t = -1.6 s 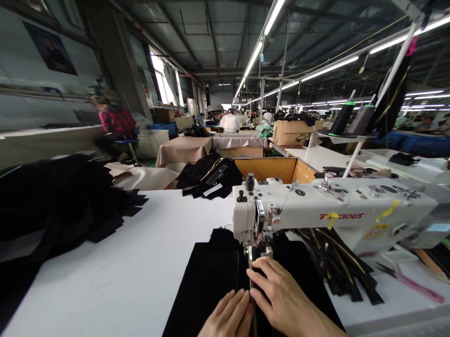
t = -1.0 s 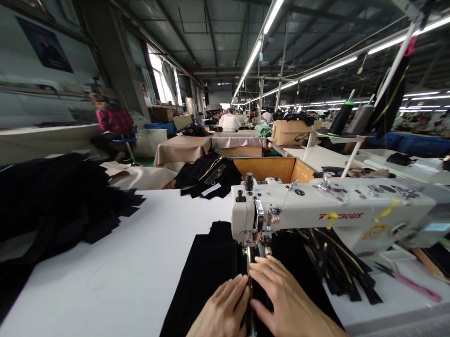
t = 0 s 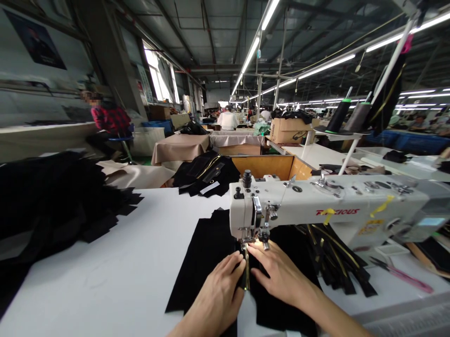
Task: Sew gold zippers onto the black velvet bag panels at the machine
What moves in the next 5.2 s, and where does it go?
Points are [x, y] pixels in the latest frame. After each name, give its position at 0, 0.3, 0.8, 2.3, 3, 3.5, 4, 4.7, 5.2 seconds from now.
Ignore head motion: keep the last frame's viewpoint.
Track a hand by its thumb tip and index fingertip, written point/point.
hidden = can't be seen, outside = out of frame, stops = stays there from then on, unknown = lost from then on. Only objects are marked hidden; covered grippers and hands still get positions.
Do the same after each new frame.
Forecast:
black velvet bag panel with gold zipper: [239, 253] [240, 257] [240, 257] [232, 243] stops
left hand: [232, 288]/[251, 262] [225, 313]/[248, 280] [223, 308]/[251, 287] [231, 264]/[245, 262] [239, 274]/[249, 268] [235, 259]/[242, 259] [232, 267]/[246, 268] [232, 258]/[242, 260] [231, 265]/[245, 267]
right hand: [257, 271]/[245, 252] [258, 297]/[244, 290] [259, 297]/[245, 290] [259, 262]/[244, 261] [264, 251]/[255, 258] [248, 259]/[242, 263] [247, 258]/[244, 262] [251, 258]/[245, 262] [246, 256]/[244, 262]

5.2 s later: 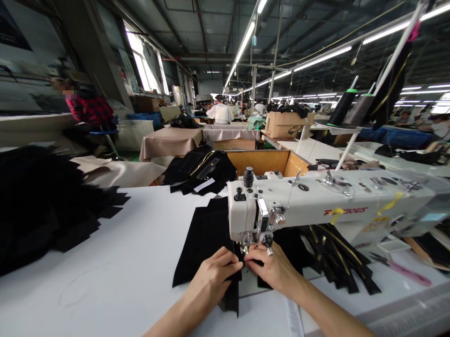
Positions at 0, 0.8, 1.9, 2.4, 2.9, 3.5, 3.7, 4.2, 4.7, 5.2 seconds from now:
left hand: [230, 270]/[246, 271] [229, 276]/[249, 273] [231, 271]/[247, 270] [238, 276]/[247, 278] [228, 279]/[248, 276] [225, 275]/[248, 268] [225, 272]/[247, 267] [232, 264]/[243, 264] [232, 259]/[242, 261] [243, 270]/[246, 271]
right hand: [247, 259]/[245, 266] [254, 266]/[249, 265] [247, 260]/[246, 265] [263, 248]/[256, 254] [256, 266]/[250, 268] [256, 258]/[248, 260] [257, 255]/[249, 259] [254, 256]/[251, 257] [250, 254]/[248, 255] [259, 246]/[254, 247]

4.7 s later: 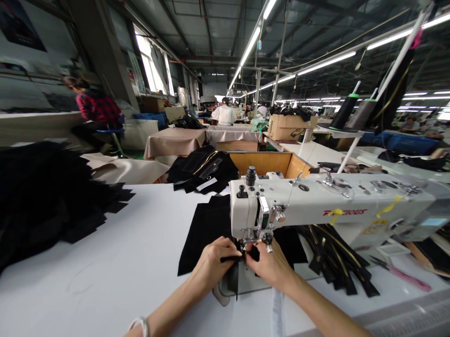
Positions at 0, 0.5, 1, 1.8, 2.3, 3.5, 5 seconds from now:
black velvet bag panel with gold zipper: [229, 233] [232, 234] [231, 236] [231, 234] [231, 235] [223, 224] [195, 246]
left hand: [232, 256]/[242, 259] [243, 267]/[246, 268] [242, 269]/[244, 268] [240, 263]/[247, 265] [239, 260]/[246, 261] [219, 257]/[233, 243] [209, 252]/[210, 259]
right hand: [250, 252]/[248, 253] [259, 244]/[254, 246] [257, 257]/[252, 257] [257, 251]/[250, 250] [255, 249]/[252, 251] [258, 247]/[254, 252] [221, 255]/[214, 258]

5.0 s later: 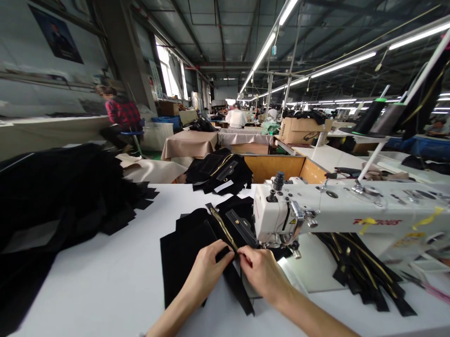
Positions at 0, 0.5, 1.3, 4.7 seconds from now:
black velvet bag panel with gold zipper: [225, 243] [227, 241] [172, 237] [172, 237]
left hand: [233, 250]/[234, 258] [234, 260]/[243, 253] [256, 249]/[261, 246] unknown
right hand: [243, 255]/[236, 257] [249, 270]/[237, 262] [292, 280]/[280, 282] [282, 247]/[265, 251]

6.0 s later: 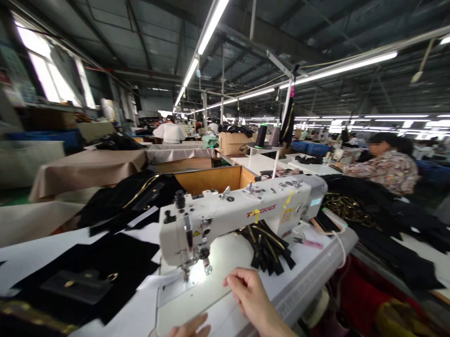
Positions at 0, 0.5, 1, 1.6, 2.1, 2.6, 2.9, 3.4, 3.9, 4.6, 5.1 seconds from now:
pink-handled thread snips: [307, 242] [308, 241] [304, 260] [195, 275] [191, 274] [208, 267] [209, 266] [209, 267] [207, 275] [205, 275] [202, 268]
right hand: [226, 274]/[225, 287] [313, 251]/[305, 249] [312, 264]/[305, 262] [201, 272]/[206, 281] [196, 273]/[202, 280] [215, 266]/[219, 268] [214, 266]/[219, 267] [215, 265]/[220, 269] [214, 272]/[213, 275] [208, 272]/[202, 278] [194, 269]/[194, 277]

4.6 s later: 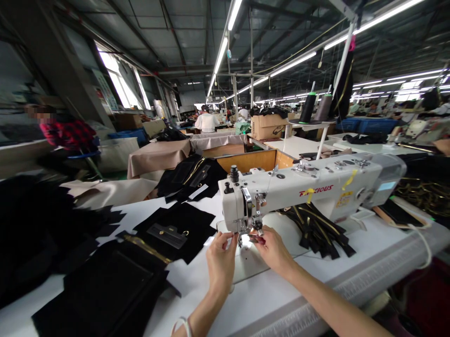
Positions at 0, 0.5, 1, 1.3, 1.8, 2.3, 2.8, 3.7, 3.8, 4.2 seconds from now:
left hand: [237, 234]/[237, 242] [236, 236]/[236, 242] [241, 246]/[245, 252] [233, 242]/[240, 248] unknown
right hand: [256, 239]/[252, 243] [245, 235]/[245, 241] [246, 247]/[245, 251] [248, 243]/[246, 247] stops

